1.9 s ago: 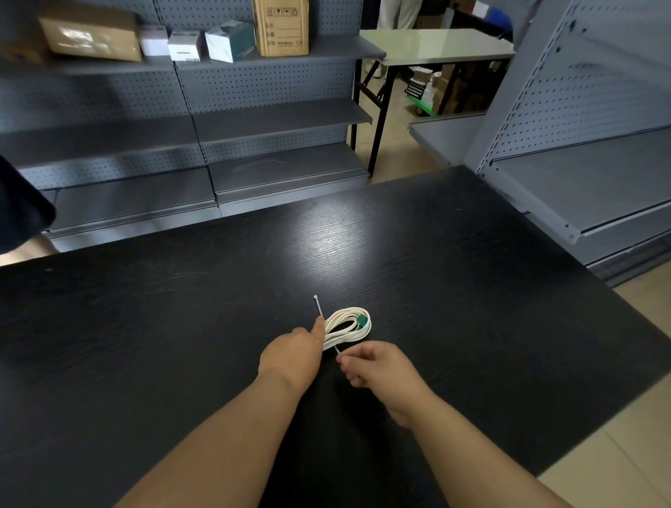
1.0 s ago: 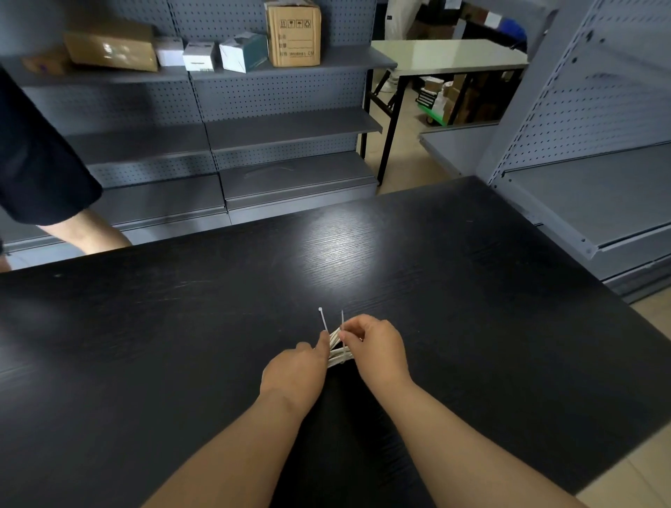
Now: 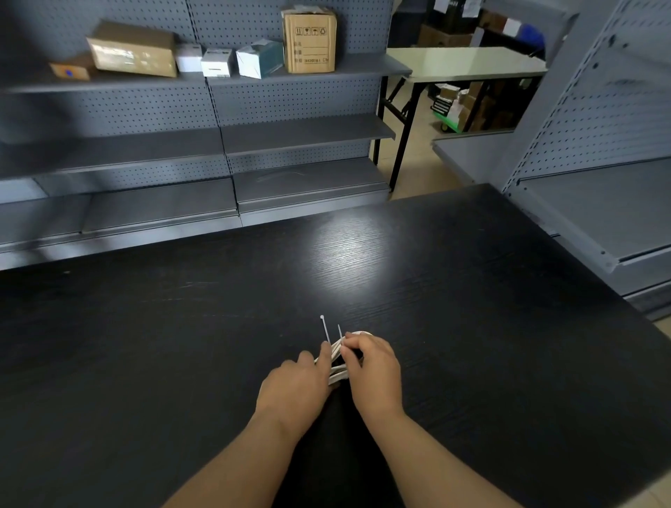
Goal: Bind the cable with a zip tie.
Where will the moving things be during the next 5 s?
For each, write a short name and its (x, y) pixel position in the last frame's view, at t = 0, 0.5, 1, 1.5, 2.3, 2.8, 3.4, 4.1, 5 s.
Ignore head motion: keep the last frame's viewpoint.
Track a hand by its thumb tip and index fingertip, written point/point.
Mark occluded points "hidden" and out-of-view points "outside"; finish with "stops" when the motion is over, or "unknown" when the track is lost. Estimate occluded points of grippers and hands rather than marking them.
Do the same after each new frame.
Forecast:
coiled white cable: (334, 369) (333, 373) (328, 373) (322, 375) (318, 374) (315, 375) stops
left hand: (325, 373)/(327, 333) (335, 373)/(325, 333) (336, 371)/(324, 336) (306, 327)/(305, 317) (312, 315)/(320, 314) (326, 325)/(328, 322) (323, 327)/(330, 322) (325, 330)/(333, 326) (325, 332)/(332, 333)

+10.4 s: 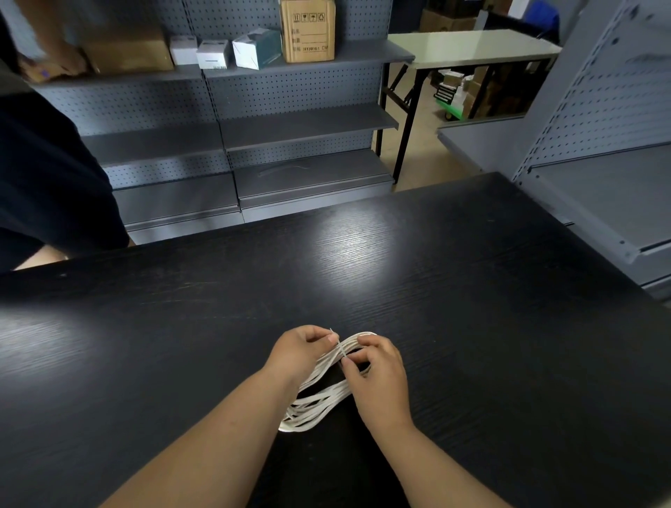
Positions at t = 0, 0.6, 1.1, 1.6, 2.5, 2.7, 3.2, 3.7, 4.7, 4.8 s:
right hand: (343, 357)/(344, 361) (341, 358)/(339, 367) (339, 351)/(339, 351) (332, 335)/(336, 333) (330, 336)/(334, 333) (335, 347)/(336, 350) (339, 349)/(338, 361) (341, 347)/(339, 355) (341, 351)/(342, 365) (340, 351)/(342, 364)

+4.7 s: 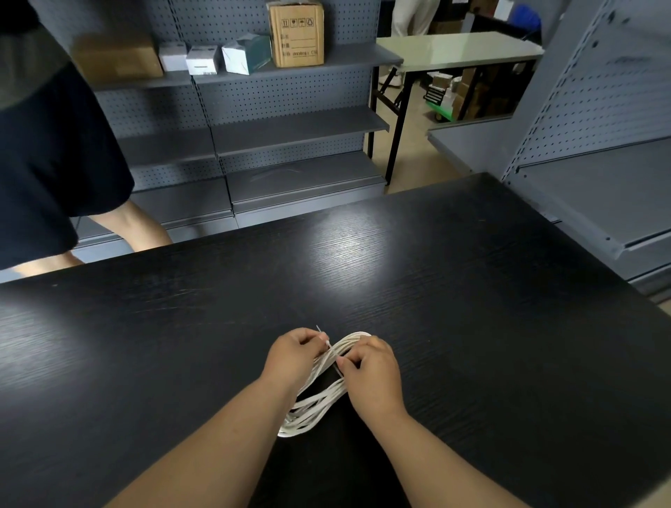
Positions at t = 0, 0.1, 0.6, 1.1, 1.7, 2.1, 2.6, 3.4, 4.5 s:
white zip tie: (329, 347) (328, 346) (326, 345) (319, 337) (321, 341) stops
left hand: (325, 332)/(330, 340) (320, 330)/(327, 335) (316, 330)/(323, 334) (313, 329)/(321, 335) (312, 328)/(320, 334) (305, 326)/(314, 333) (313, 328)/(321, 332) (320, 333)/(328, 335) (313, 317)/(321, 320)
right hand: (336, 353)/(338, 367) (336, 353)/(338, 366) (332, 345)/(334, 334) (322, 330)/(323, 326) (326, 339)/(327, 338) (329, 346)/(329, 346) (328, 352)/(324, 333) (328, 351)/(328, 345) (328, 357)/(322, 339)

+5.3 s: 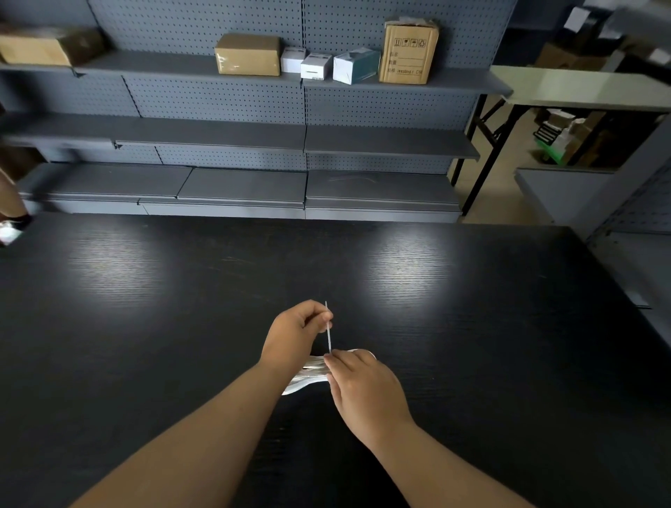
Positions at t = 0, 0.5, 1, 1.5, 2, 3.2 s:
left hand: (326, 315)/(333, 320) (330, 314)/(335, 319) (314, 337)/(319, 330) (314, 345)/(324, 333) (310, 349)/(326, 336) (316, 336)/(322, 328)
right hand: (327, 389)/(325, 366) (321, 399)/(325, 376) (319, 393)/(322, 371) (329, 350)/(329, 355) stops

